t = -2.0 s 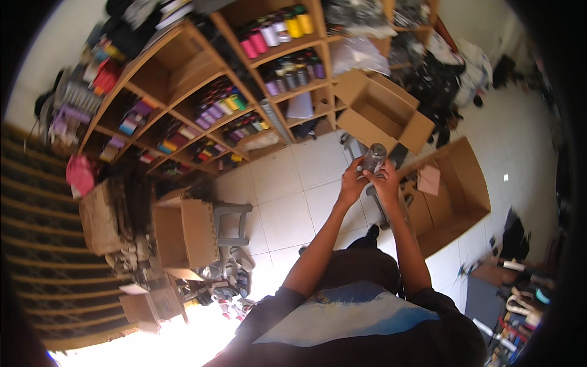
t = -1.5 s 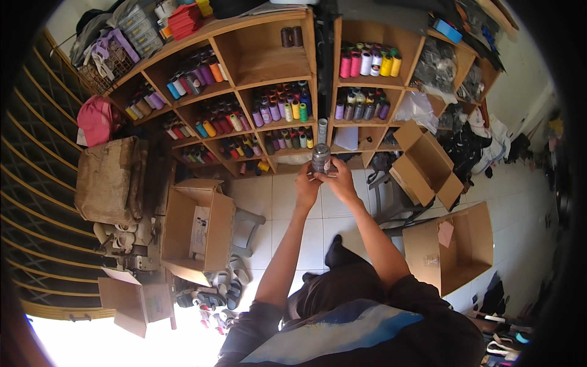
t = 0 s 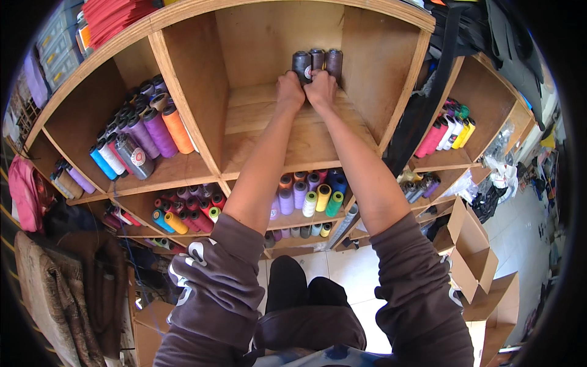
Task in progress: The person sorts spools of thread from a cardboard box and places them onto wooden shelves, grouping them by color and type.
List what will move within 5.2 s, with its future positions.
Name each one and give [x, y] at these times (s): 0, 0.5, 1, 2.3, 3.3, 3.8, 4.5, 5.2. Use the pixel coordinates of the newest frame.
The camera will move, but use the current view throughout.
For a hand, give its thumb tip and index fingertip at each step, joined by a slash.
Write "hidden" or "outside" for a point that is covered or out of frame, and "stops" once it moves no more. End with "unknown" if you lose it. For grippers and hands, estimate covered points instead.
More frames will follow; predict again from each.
dark gray thread spool: hidden hidden hidden hidden [457, 307] [453, 309] [485, 315] [423, 349]
left hand: [296, 84]/[292, 81] [293, 81]/[285, 75] [319, 119]/[321, 114] [471, 353]/[474, 347] [453, 325]/[449, 321] [455, 317]/[449, 312] [478, 327]/[477, 320] outside/[412, 366]
right hand: [306, 83]/[309, 74] [295, 80]/[303, 79] [324, 118]/[322, 115] [471, 350]/[470, 347] [452, 326]/[453, 324] [451, 307]/[445, 313] [481, 320]/[483, 319] outside/[433, 353]

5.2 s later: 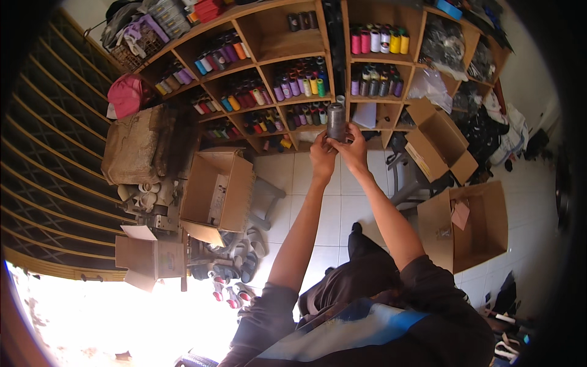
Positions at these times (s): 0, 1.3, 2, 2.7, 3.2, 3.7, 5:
dark gray thread spool: [336, 122] [290, 27] [288, 21] [286, 26] stops
left hand: [336, 145]/[330, 131] [287, 38]/[284, 36] [286, 31]/[285, 29] [290, 47]/[292, 45] [341, 145]/[343, 144] [390, 218]/[394, 216] [428, 215]/[428, 213]
right hand: [329, 141]/[342, 125] [292, 36]/[294, 29] [291, 28]/[293, 27] [296, 47]/[295, 46] [345, 148]/[346, 148] [392, 220]/[394, 220] [424, 212]/[423, 221]

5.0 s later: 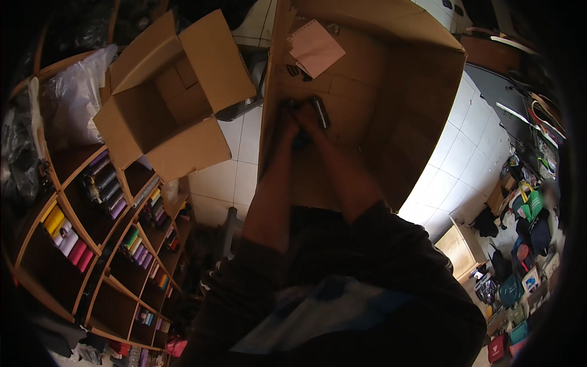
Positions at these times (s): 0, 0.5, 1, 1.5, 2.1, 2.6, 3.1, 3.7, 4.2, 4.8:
dark gray thread spool: [289, 106] [314, 116] [307, 203] [233, 327] [206, 336] [159, 329] [123, 309] [100, 289] [96, 286] [94, 284]
left hand: [290, 109]/[286, 101] [317, 111]/[311, 97] [317, 173]/[288, 137] [238, 294]/[213, 289] [199, 320]/[185, 319] [158, 315]/[152, 312] [122, 297]/[121, 300] [102, 281]/[103, 285] [98, 276]/[99, 282] [97, 274]/[95, 277]
right hand: [282, 109]/[295, 104] [323, 111]/[325, 108] [314, 172]/[308, 137] [243, 291]/[212, 281] [208, 310]/[192, 303] [162, 308]/[151, 306] [125, 292]/[117, 291] [102, 277]/[95, 275] [97, 275]/[91, 274] [97, 276]/[95, 274]

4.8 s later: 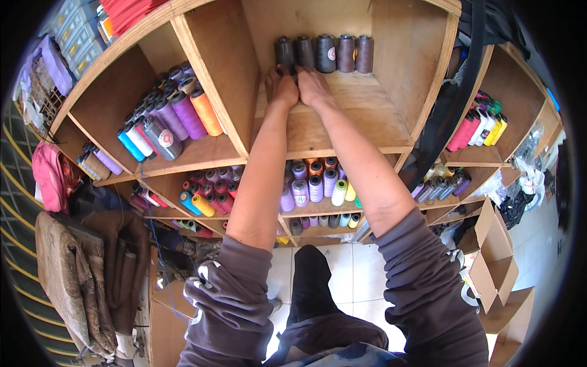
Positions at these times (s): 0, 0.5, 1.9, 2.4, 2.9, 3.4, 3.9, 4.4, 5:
shiny dark gray thread spool: hidden hidden [466, 339] [466, 339] [465, 335] [513, 326] hidden outside [375, 273]
left hand: [287, 75]/[274, 64] [352, 147]/[350, 140] [494, 329]/[496, 328] [457, 333]/[455, 330] [460, 337]/[454, 331] [508, 334]/[504, 324] [516, 327]/[517, 306] outside/[428, 359] [357, 286]/[333, 259]
right hand: [295, 73]/[293, 70] [353, 148]/[356, 136] [481, 349]/[479, 351] [459, 342]/[454, 346] [459, 338]/[454, 341] [497, 333]/[503, 327] [509, 328]/[525, 305] outside/[451, 346] [356, 292]/[365, 245]

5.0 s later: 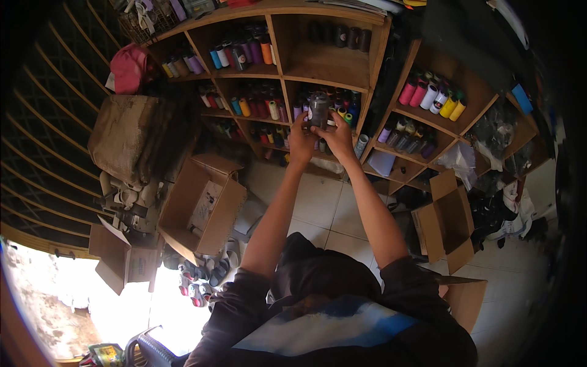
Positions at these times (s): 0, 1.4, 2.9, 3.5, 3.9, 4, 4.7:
shiny dark gray thread spool: [318, 110] [310, 32] stops
teal thread spool: [408, 291] [408, 291] [408, 291] [408, 291] [408, 291] [408, 291] [390, 287]
left hand: [316, 131]/[308, 113] [312, 47]/[311, 40] [377, 143]/[386, 134] [429, 276]/[437, 277] [436, 292]/[439, 294] [430, 293]/[431, 293] [390, 286]/[389, 284]
right hand: [313, 127]/[322, 111] [310, 41]/[317, 39] [379, 134]/[380, 131] [431, 277]/[431, 274] [433, 306]/[432, 304] [425, 308]/[423, 306] [389, 302]/[389, 300]

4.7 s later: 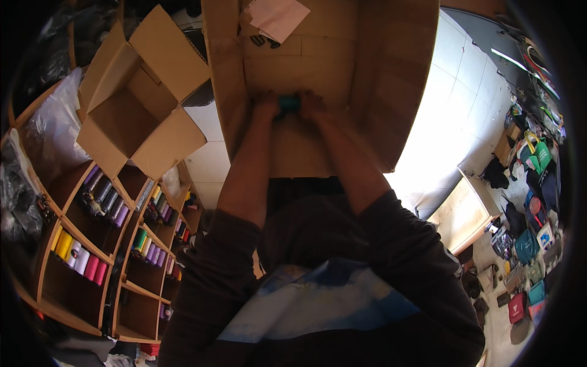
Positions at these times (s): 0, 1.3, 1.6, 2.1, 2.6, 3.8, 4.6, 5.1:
teal thread spool: [291, 103] [317, 67] [305, 78] [313, 198] [241, 269] [141, 301] [124, 296] [123, 295]
teal thread spool: [275, 106] [289, 85] [270, 117] [274, 233] [250, 276] [168, 310] [168, 290] [155, 305]
left hand: [274, 104]/[272, 98] [308, 102]/[280, 68] [300, 132]/[256, 89] [306, 208]/[258, 184] [267, 263]/[236, 258] [171, 304]/[164, 303] [169, 284]/[164, 285] [155, 300]/[151, 301]
right hand: [300, 101]/[298, 94] [316, 92]/[314, 55] [309, 106]/[294, 57] [320, 179]/[300, 131] [244, 265]/[226, 251] [149, 298]/[140, 295] [130, 293]/[120, 290] [123, 293]/[116, 291]

